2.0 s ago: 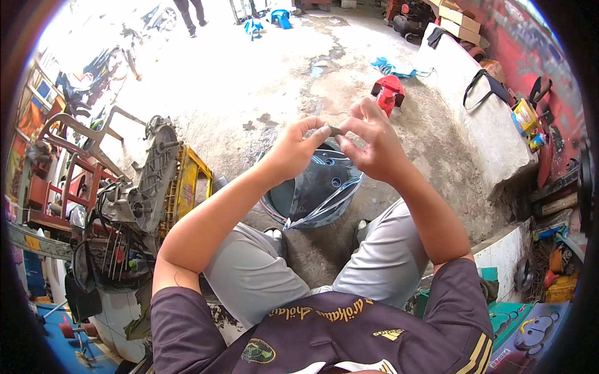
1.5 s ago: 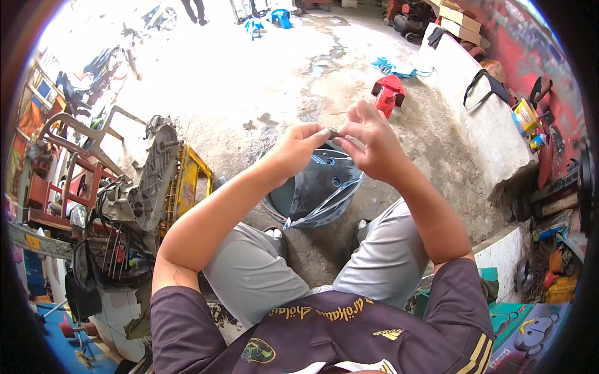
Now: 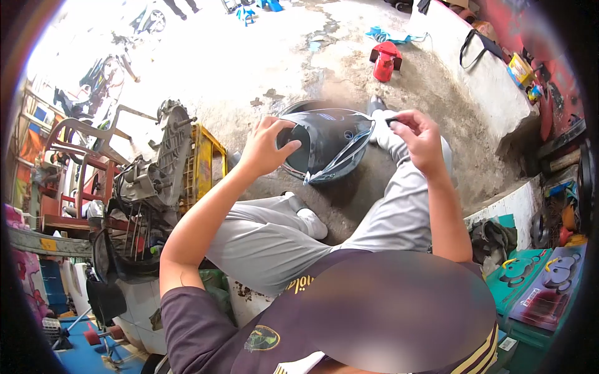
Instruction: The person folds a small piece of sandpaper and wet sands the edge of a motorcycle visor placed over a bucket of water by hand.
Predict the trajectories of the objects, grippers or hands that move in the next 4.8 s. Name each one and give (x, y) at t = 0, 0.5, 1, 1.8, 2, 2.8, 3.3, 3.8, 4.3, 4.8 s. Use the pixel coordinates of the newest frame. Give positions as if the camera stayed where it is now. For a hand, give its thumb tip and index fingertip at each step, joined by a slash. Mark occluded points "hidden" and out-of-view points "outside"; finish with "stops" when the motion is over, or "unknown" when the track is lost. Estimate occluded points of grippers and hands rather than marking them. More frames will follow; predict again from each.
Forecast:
small dark piece of sandpaper: (391, 122) (398, 148) (379, 133) (377, 128) (377, 129) (374, 128) (373, 133) (377, 129) stops
left hand: (295, 145)/(290, 125) (338, 131)/(335, 113) (367, 131)/(354, 111) stops
right hand: (394, 125)/(391, 122) (398, 149)/(398, 146) (378, 132)/(379, 131) (376, 129)/(377, 128) (377, 130)/(378, 129) (373, 129)/(374, 130) (372, 134)/(373, 135) (376, 127)/(378, 128) stops

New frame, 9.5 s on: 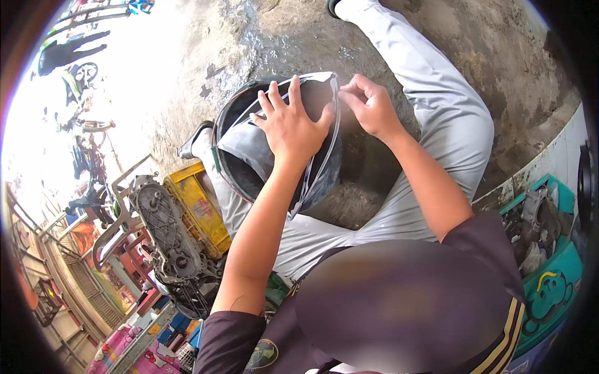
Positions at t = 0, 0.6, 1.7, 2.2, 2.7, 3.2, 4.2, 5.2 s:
small dark piece of sandpaper: (340, 92) (341, 99) (338, 101) (338, 100) (339, 100) (339, 102) (354, 81) (340, 87)
right hand: (342, 95)/(344, 96) (343, 104)/(346, 103) (342, 104)/(340, 101) (340, 105)/(340, 100) (343, 106)/(341, 103) (341, 107)/(342, 104) (345, 86)/(352, 78) (333, 95)/(333, 81)

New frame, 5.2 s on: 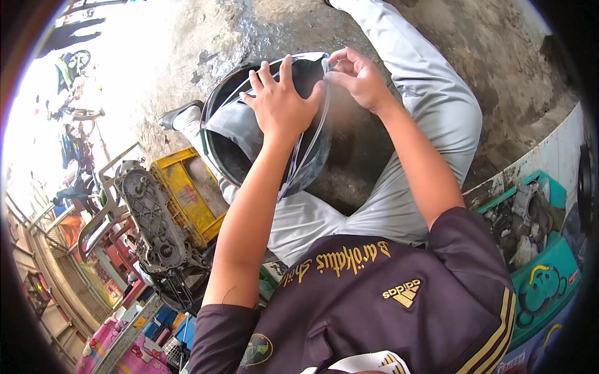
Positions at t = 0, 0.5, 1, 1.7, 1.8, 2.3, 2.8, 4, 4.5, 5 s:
small dark piece of sandpaper: (332, 70) (343, 63) (332, 65) (327, 69) (330, 82) (329, 63) (331, 55) (330, 77) (326, 63) (332, 56)
right hand: (325, 77)/(326, 64) (334, 65)/(337, 50) (325, 70)/(325, 54) (325, 70)/(328, 82) (326, 76)/(328, 82) (325, 63)/(322, 68) (326, 52)/(327, 52) (325, 70)/(328, 75) (322, 57)/(322, 59) (329, 48)/(325, 51)

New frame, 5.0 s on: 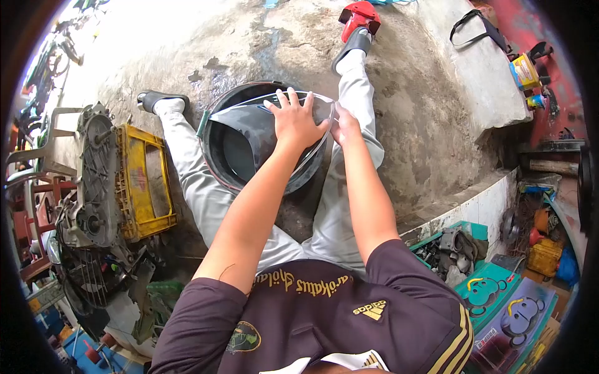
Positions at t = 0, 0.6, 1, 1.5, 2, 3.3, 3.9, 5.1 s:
small dark piece of sandpaper: (335, 108) (331, 121) (331, 116) (331, 118) (331, 109) (330, 108) (332, 101) (329, 115)
right hand: (336, 102)/(332, 102) (331, 113)/(328, 114) (332, 112)/(329, 114) (332, 113)/(329, 117) (331, 109)/(328, 110) (331, 107)/(330, 112) (332, 95)/(331, 100) (330, 109)/(330, 116)

